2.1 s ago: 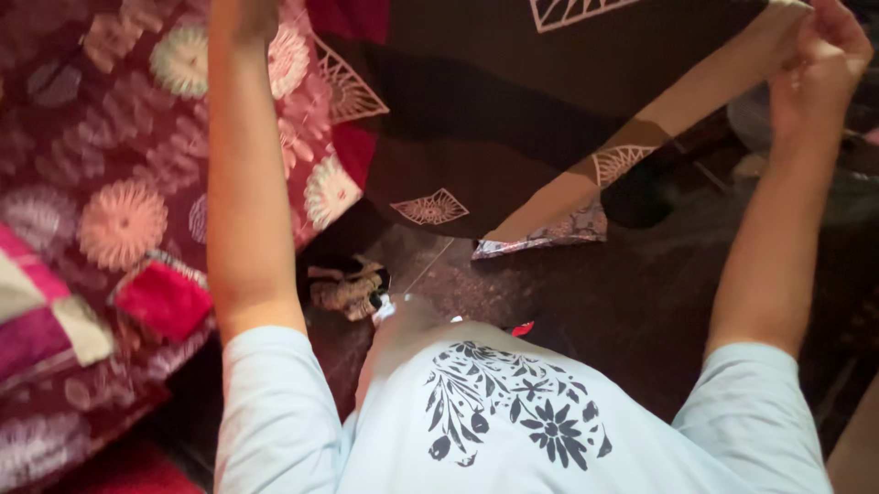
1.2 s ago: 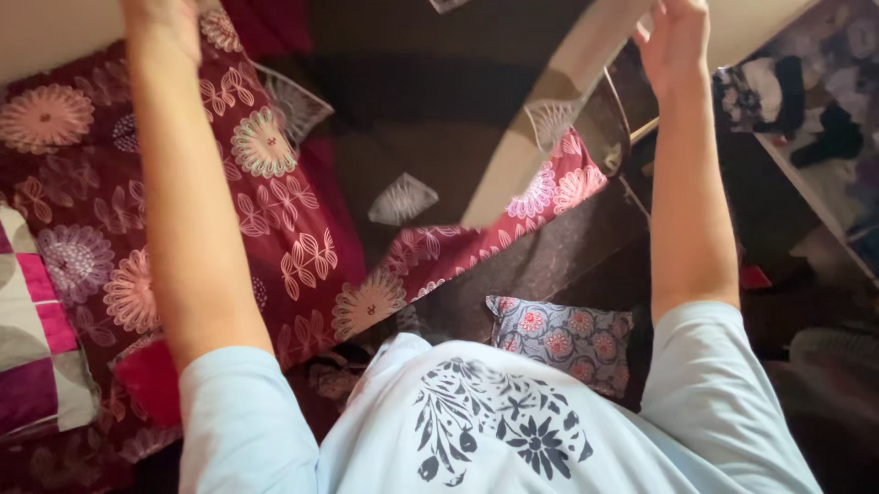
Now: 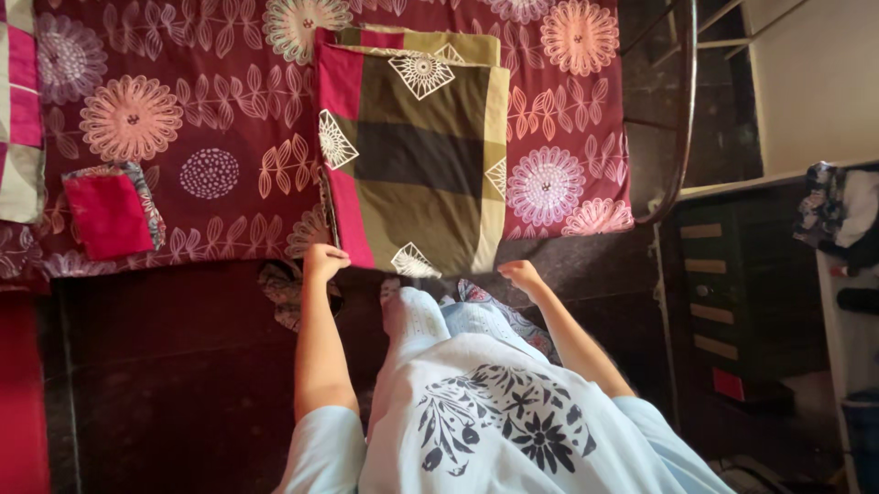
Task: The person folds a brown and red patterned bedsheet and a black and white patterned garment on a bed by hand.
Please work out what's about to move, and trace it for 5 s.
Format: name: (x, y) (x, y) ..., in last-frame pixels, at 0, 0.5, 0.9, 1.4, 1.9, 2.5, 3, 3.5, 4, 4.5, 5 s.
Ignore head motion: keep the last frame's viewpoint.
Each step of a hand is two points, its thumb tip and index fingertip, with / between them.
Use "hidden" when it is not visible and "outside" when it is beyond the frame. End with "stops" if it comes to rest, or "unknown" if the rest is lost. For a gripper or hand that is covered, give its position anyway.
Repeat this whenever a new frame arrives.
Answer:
brown and red patterned bedsheet: (415, 154) (418, 173) (415, 177) (404, 172) (403, 174) (409, 168) (407, 162) stops
left hand: (352, 258)/(347, 251) (327, 238)/(329, 233) (413, 181)/(402, 139) (409, 163)/(393, 131) (403, 164)/(389, 134) (405, 82)/(396, 58) (381, 53)/(377, 42) (374, 61)/(375, 61) (376, 67)/(375, 65) (374, 73)/(383, 70) (370, 59)/(375, 58)
right hand: (497, 268)/(491, 263) (474, 213)/(469, 199) (431, 170)/(439, 146) (420, 158)/(428, 135) (419, 158)/(426, 136) (410, 94)/(415, 74) (422, 63)/(432, 45) (425, 73)/(423, 66) (424, 79)/(425, 76) (418, 84)/(420, 81) (423, 70)/(421, 68)

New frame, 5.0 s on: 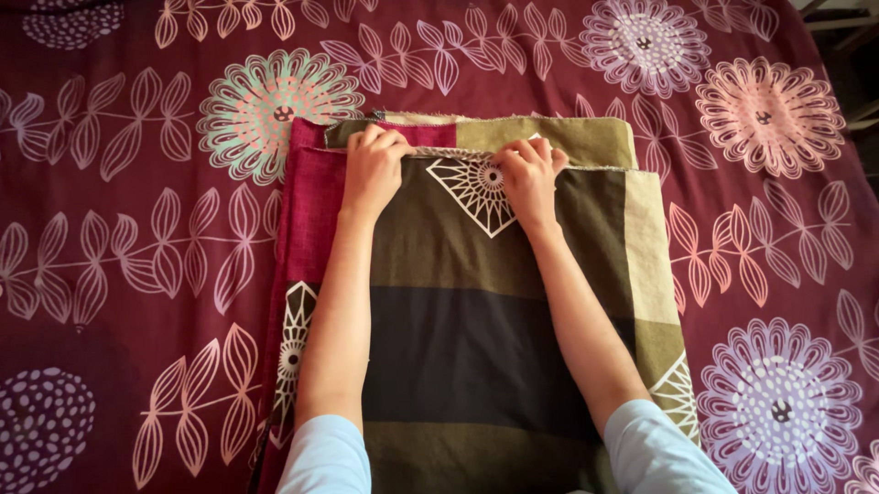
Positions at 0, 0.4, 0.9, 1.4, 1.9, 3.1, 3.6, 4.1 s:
brown and red patterned bedsheet: (470, 322) (470, 317) (477, 328) (478, 332) (469, 351) (455, 343) (457, 334) (478, 325)
left hand: (402, 153)/(411, 151) (451, 168)/(460, 145) (417, 174)/(388, 127) (351, 181)/(335, 165) (442, 253)/(461, 249) (303, 169)/(310, 142) (317, 209)/(288, 183) (353, 208)/(318, 170)
right hand: (500, 163)/(497, 161) (487, 167)/(486, 143) (572, 180)/(601, 147) (615, 209)/(622, 196) (608, 397)/(582, 378) (597, 393)/(563, 379) (583, 389)/(557, 381) (690, 217)/(737, 193)

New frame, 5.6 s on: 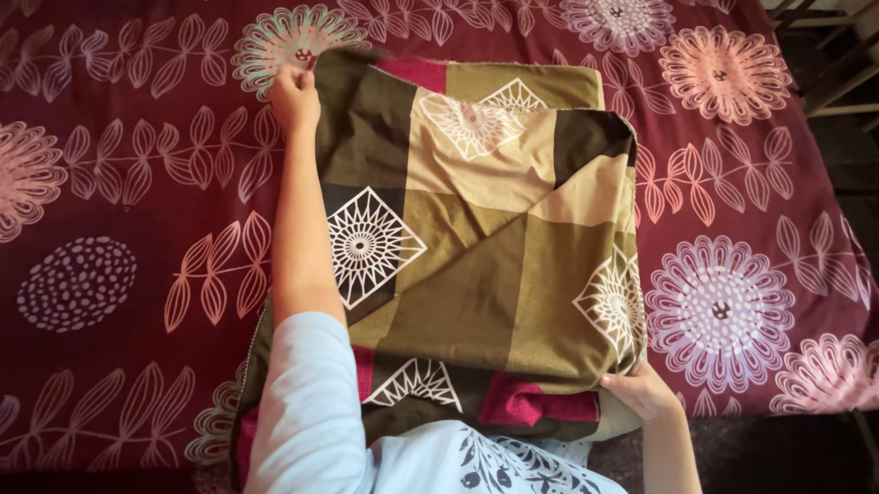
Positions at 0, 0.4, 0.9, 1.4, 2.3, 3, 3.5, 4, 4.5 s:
brown and red patterned bedsheet: (474, 261) (466, 254) (451, 253) (445, 258) (470, 256) (470, 248) (467, 251) (452, 241) (458, 251)
left hand: (312, 74)/(303, 76) (365, 109)/(343, 100) (433, 210)/(419, 193) (401, 230)/(437, 220) (357, 112)/(335, 104) (338, 91)/(348, 61) (331, 87)/(330, 66) (452, 230)/(442, 138) (415, 140)/(422, 113)
right hand: (603, 379)/(595, 343) (600, 379)/(590, 336) (577, 291)/(564, 285) (538, 231)/(519, 223) (526, 202)/(508, 202) (521, 203)/(502, 203) (521, 202)/(502, 201) (490, 164)/(480, 128) (618, 156)/(606, 141)

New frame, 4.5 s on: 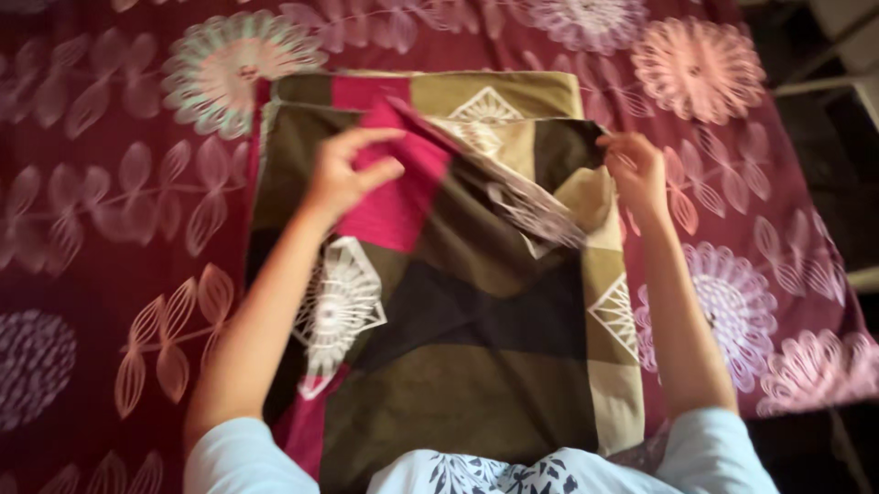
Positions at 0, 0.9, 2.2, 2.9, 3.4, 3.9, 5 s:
brown and red patterned bedsheet: (446, 281) (444, 280) (436, 260) (439, 257) (433, 264) (427, 264) (441, 282)
left hand: (390, 169)/(394, 138) (282, 137)/(281, 106) (230, 64)/(222, 47) (319, 93)/(318, 87) (323, 133)/(291, 97) (407, 224)/(377, 187) (346, 336)/(269, 280)
right hand: (605, 165)/(592, 149) (589, 127)/(608, 119) (590, 63)/(615, 46) (535, 91)/(538, 75) (531, 125)/(565, 93) (472, 193)/(499, 159) (595, 376)/(637, 353)

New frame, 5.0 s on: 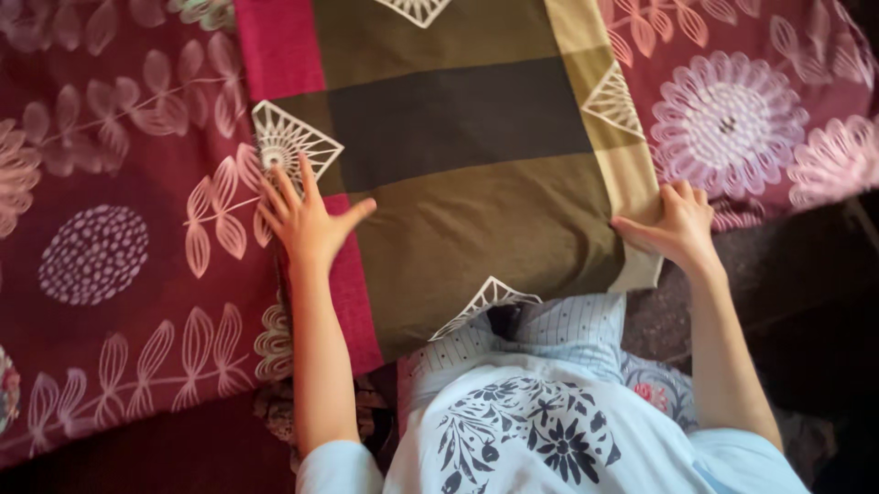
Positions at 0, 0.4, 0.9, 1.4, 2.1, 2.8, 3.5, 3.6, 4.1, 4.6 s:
brown and red patterned bedsheet: (453, 144) (455, 144) (457, 162) (423, 100) (419, 105) (435, 110) (434, 90) (432, 90) (418, 102) (412, 106)
left hand: (372, 205)/(296, 156) (337, 302)/(268, 280) (296, 349)/(306, 324) (237, 170)/(247, 151) (283, 201)/(228, 182) (460, 125)/(432, 60) (565, 210)/(576, 191) (564, 152)/(585, 131) (541, 56)/(510, 33) (575, 42)/(568, 32)
right hand: (618, 225)/(660, 197) (635, 236)/(646, 196) (710, 239)/(699, 185) (607, 75)/(592, 70) (587, 66)/(603, 68) (595, 93)/(588, 85) (618, 193)/(607, 168) (617, 188)/(610, 166) (611, 131)/(623, 130) (624, 136)/(626, 147)

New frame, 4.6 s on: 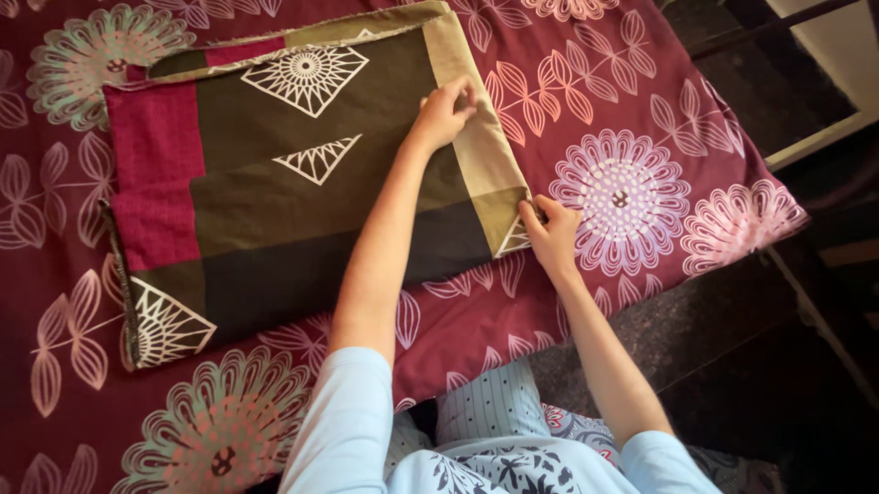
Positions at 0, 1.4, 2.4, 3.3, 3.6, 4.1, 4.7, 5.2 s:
brown and red patterned bedsheet: (316, 185) (322, 187) (329, 186) (281, 146) (323, 263) (319, 190) (296, 178) (319, 219)
left hand: (474, 112)/(468, 103) (198, 226)/(145, 203) (224, 348)/(216, 293) outside (64, 389)/(69, 374) (61, 220)/(61, 212) (128, 245)/(106, 212) (199, 277)/(140, 231)
right hand: (526, 204)/(530, 213) (414, 153)/(447, 115) (518, 266)/(495, 212) (526, 43)/(521, 38) (557, 188)/(554, 185) (499, 79)/(502, 89) (480, 121)/(476, 80) (459, 183)/(464, 164)

